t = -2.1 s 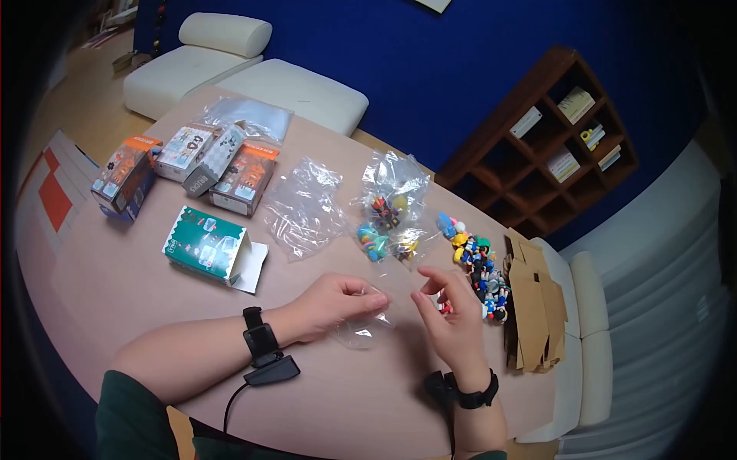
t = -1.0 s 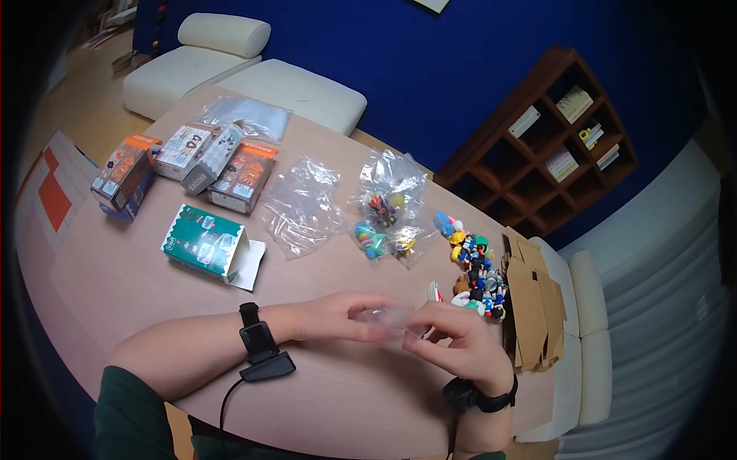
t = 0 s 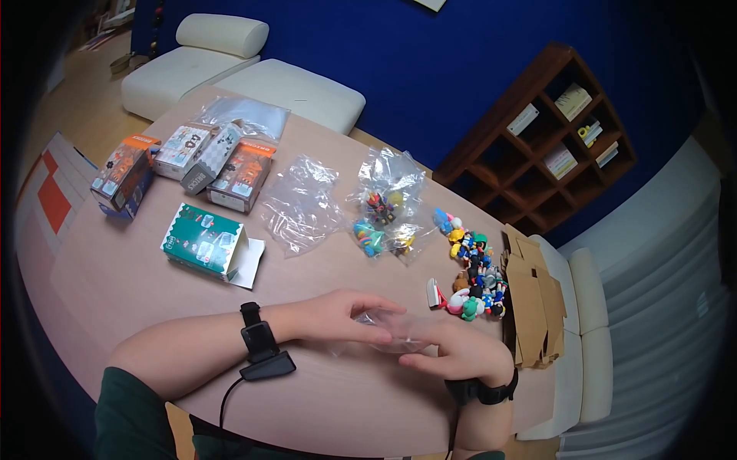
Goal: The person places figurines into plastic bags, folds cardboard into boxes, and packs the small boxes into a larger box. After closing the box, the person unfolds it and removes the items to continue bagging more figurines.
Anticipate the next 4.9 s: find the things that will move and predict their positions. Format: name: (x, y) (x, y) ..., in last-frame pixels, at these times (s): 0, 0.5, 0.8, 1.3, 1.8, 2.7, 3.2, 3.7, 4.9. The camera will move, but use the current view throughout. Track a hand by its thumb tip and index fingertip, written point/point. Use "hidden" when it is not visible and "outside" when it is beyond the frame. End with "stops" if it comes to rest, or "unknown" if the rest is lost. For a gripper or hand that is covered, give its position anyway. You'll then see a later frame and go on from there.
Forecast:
clear plastic zip bag: (382, 331) (364, 291) (370, 287) (377, 309) (380, 306) (386, 293) (373, 311) (373, 315) (370, 316)
red and white toy figurine: (435, 294) (425, 299) (403, 293) (412, 301) (365, 319) (378, 310) (373, 339) stops
left hand: (383, 339)/(403, 306) (371, 274)/(382, 271) (365, 264)/(380, 265) (380, 302)/(397, 296) (379, 301)/(401, 293) (372, 293)/(400, 283) (379, 297)/(381, 287) (374, 287)/(374, 286) (373, 287)/(374, 289)
right hand: (409, 364)/(392, 336) (432, 308)/(434, 289) (407, 304)/(404, 291) (433, 303)/(422, 280) (424, 307)/(426, 293) (420, 269)/(413, 264) (390, 285)/(388, 280) (384, 288)/(381, 284) (384, 288)/(381, 286)

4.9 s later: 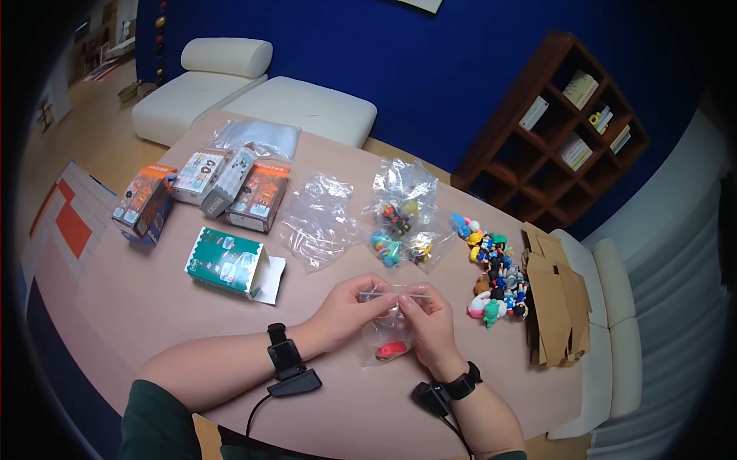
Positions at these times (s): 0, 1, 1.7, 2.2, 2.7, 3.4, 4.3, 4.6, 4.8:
clear plastic zip bag: (389, 325) (389, 324) (393, 323) (401, 299) (382, 247) (405, 198) stops
red and white toy figurine: (391, 350) (391, 349) (392, 346) (400, 330) (377, 279) (401, 217) stops
clear plastic zip bag: hidden hidden hidden hidden hidden hidden (351, 225) (369, 241) (391, 298)
left hand: (391, 297)/(393, 298) (392, 297)/(394, 296) (401, 307)/(398, 301) (399, 331)/(399, 318) (389, 283)/(386, 255) (420, 206)/(406, 197) (346, 268)/(330, 236) (357, 255)/(356, 238) (393, 272)/(401, 266)
right hand: (402, 298)/(399, 295) (402, 298)/(399, 292) (412, 297)/(411, 293) (435, 279)/(422, 284) (454, 268)/(436, 262) (426, 277)/(416, 273) (422, 278)/(410, 276) (424, 278)/(413, 277) (430, 282)/(422, 275)

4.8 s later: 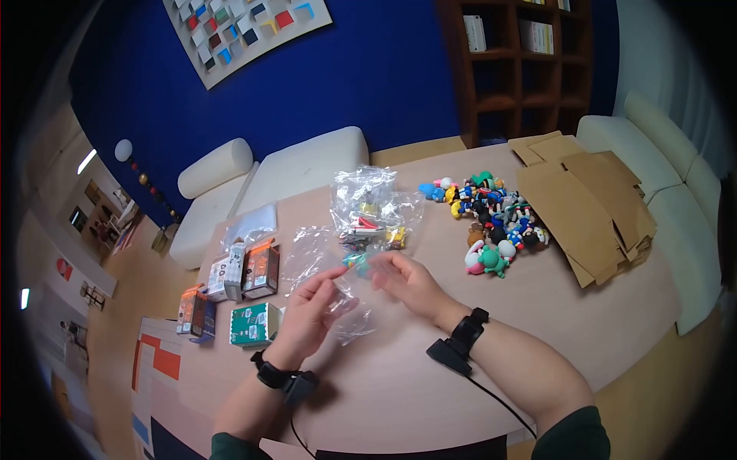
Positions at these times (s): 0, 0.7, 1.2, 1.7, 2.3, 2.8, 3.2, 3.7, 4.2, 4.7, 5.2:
clear plastic zip bag: (343, 301) (374, 335) (362, 336) (344, 321) (347, 330) (342, 327) (345, 325) (339, 317) (343, 322) (345, 334) (348, 315)
green figurine: (493, 259) (493, 259) (493, 259) (493, 259) (493, 259) (468, 268) (446, 275) (417, 284) (359, 281) (356, 318) (363, 311)
pink and white figurine: (476, 258) (476, 258) (476, 258) (476, 258) (476, 258) (476, 258) (453, 268) (401, 296) (348, 311) (348, 311) hidden
brown figurine: (476, 235) (476, 235) (476, 235) (476, 235) (476, 235) (453, 245) (432, 255) (404, 267) (379, 273) (346, 281) (346, 281)
left hand: (327, 281)/(342, 271) (361, 305)/(367, 304) (362, 307)/(358, 308) (328, 297)/(362, 287) (347, 333)/(371, 304) (351, 321)/(367, 307) (350, 316)/(365, 303) (336, 303)/(357, 290) (330, 314)/(366, 300) (345, 316)/(369, 316) (351, 336)/(373, 288)
right hand: (373, 272)/(371, 268) (371, 294)/(369, 298) (368, 296)/(374, 291) (367, 309)/(367, 305) (374, 348)/(348, 324) (395, 275)/(388, 243) (447, 278)/(450, 255) (411, 303)/(402, 272) (354, 292)/(353, 258) (345, 328)/(339, 301) (355, 302)/(339, 278)

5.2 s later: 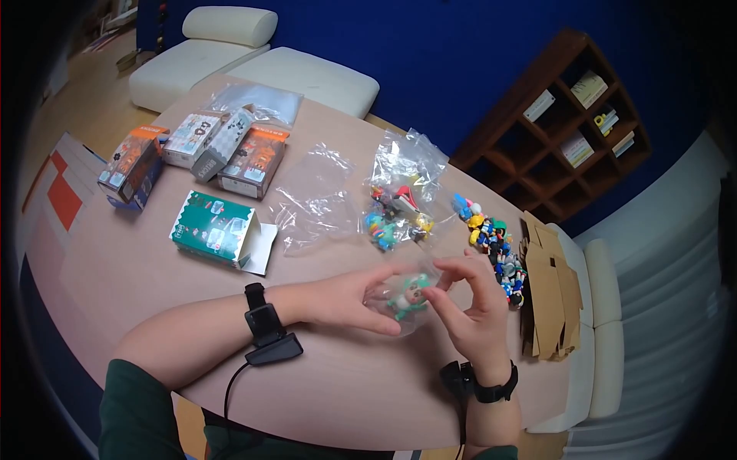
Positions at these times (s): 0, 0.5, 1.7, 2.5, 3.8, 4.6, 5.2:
clear plastic zip bag: (401, 297) (406, 297) (387, 301) (385, 304) (416, 291) (431, 199) (429, 204)
green figurine: (409, 297) (404, 306) (392, 322) (388, 324) (404, 316) (423, 226) (424, 227)
left hand: (403, 324)/(418, 275) (395, 326)/(407, 304) (386, 271)/(384, 271) (395, 281)/(394, 278) (399, 309)/(404, 291) (384, 264)/(393, 257) (394, 298)/(396, 280)
right hand: (428, 290)/(436, 260) (429, 309)/(434, 260) (399, 279)/(394, 276) (407, 282)/(399, 283) (442, 270)/(445, 259) (429, 226)/(473, 200) (474, 256)/(471, 249)

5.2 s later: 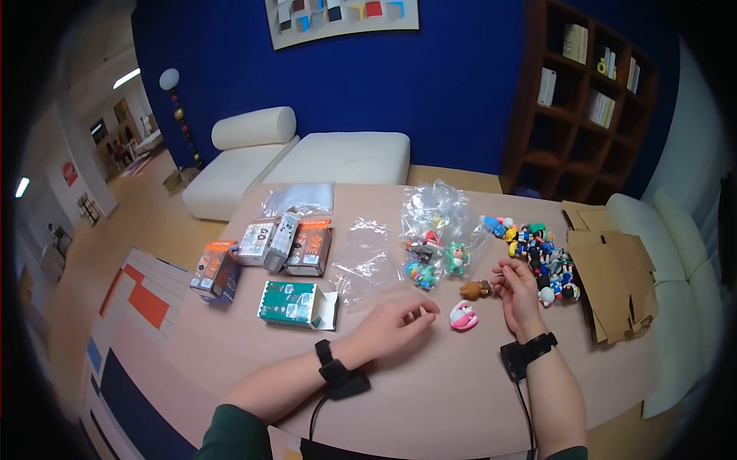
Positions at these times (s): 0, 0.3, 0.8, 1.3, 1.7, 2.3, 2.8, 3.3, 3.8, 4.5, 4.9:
clear plastic zip bag: (362, 274) (369, 262) (416, 309) (423, 325) (426, 339) (424, 343) (432, 304) (428, 320) (431, 323) (416, 311) (422, 321)
pink and white figurine: (463, 316) (463, 316) (463, 316) (463, 316) (463, 316) (463, 316) (463, 316) (463, 316) (463, 316) (459, 300) (448, 315)
left hand: (430, 323)/(432, 309) (375, 282)/(375, 268) (411, 304)/(418, 303) (423, 317)/(424, 318) (426, 327)/(431, 321) (429, 326)/(434, 323) (411, 307)/(422, 291) (421, 321)/(418, 300) (433, 336)/(428, 300) (426, 322)/(421, 299) (430, 334)/(427, 311)
right hand: (505, 268)/(501, 262) (503, 267)/(497, 264) (487, 275)/(479, 270) (442, 313)/(440, 285) (445, 318)/(444, 292) (442, 335)/(443, 324) (448, 316)/(438, 295) (455, 343)/(444, 318) (445, 339)/(432, 323) (466, 304)/(461, 292) (464, 316)/(452, 302)

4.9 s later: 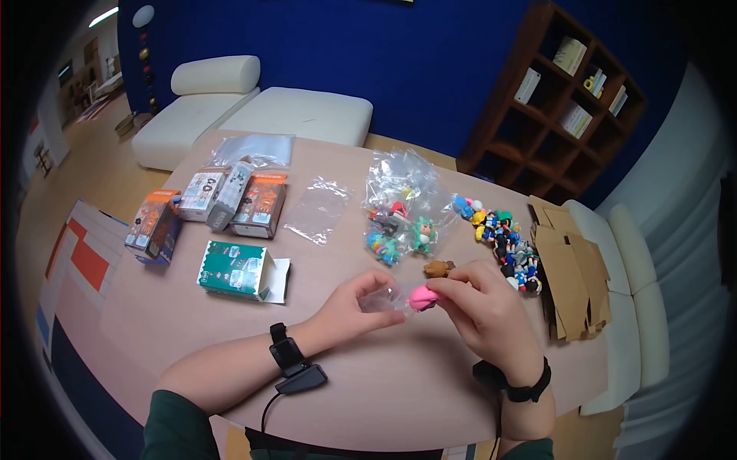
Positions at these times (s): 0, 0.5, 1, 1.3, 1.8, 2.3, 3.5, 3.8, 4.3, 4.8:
clear plastic zip bag: (386, 300) (398, 315) (401, 303) (410, 283) (386, 314) (391, 321) (391, 326) (404, 305) (380, 223) (437, 190)
pink and white figurine: (423, 298) (402, 307) (389, 312) (397, 300) (386, 337) (390, 341) (389, 341) (402, 327) (381, 252) (429, 204)
left hand: (400, 318)/(395, 291) (409, 336)/(414, 299) (402, 318)/(414, 294) (398, 303)/(408, 291) (379, 282)/(384, 282) (389, 290)/(388, 289) (388, 294)/(386, 292) (407, 312)/(405, 275) (390, 263)/(373, 226) (413, 196)/(398, 150)
right hand: (447, 302)/(437, 286) (423, 315)/(416, 292) (435, 300)/(433, 275) (433, 275)/(437, 257) (403, 289)/(401, 289) (404, 288)/(399, 286) (398, 292)/(394, 290) (416, 282)/(411, 278) (421, 270)/(409, 264) (419, 273)/(407, 271)

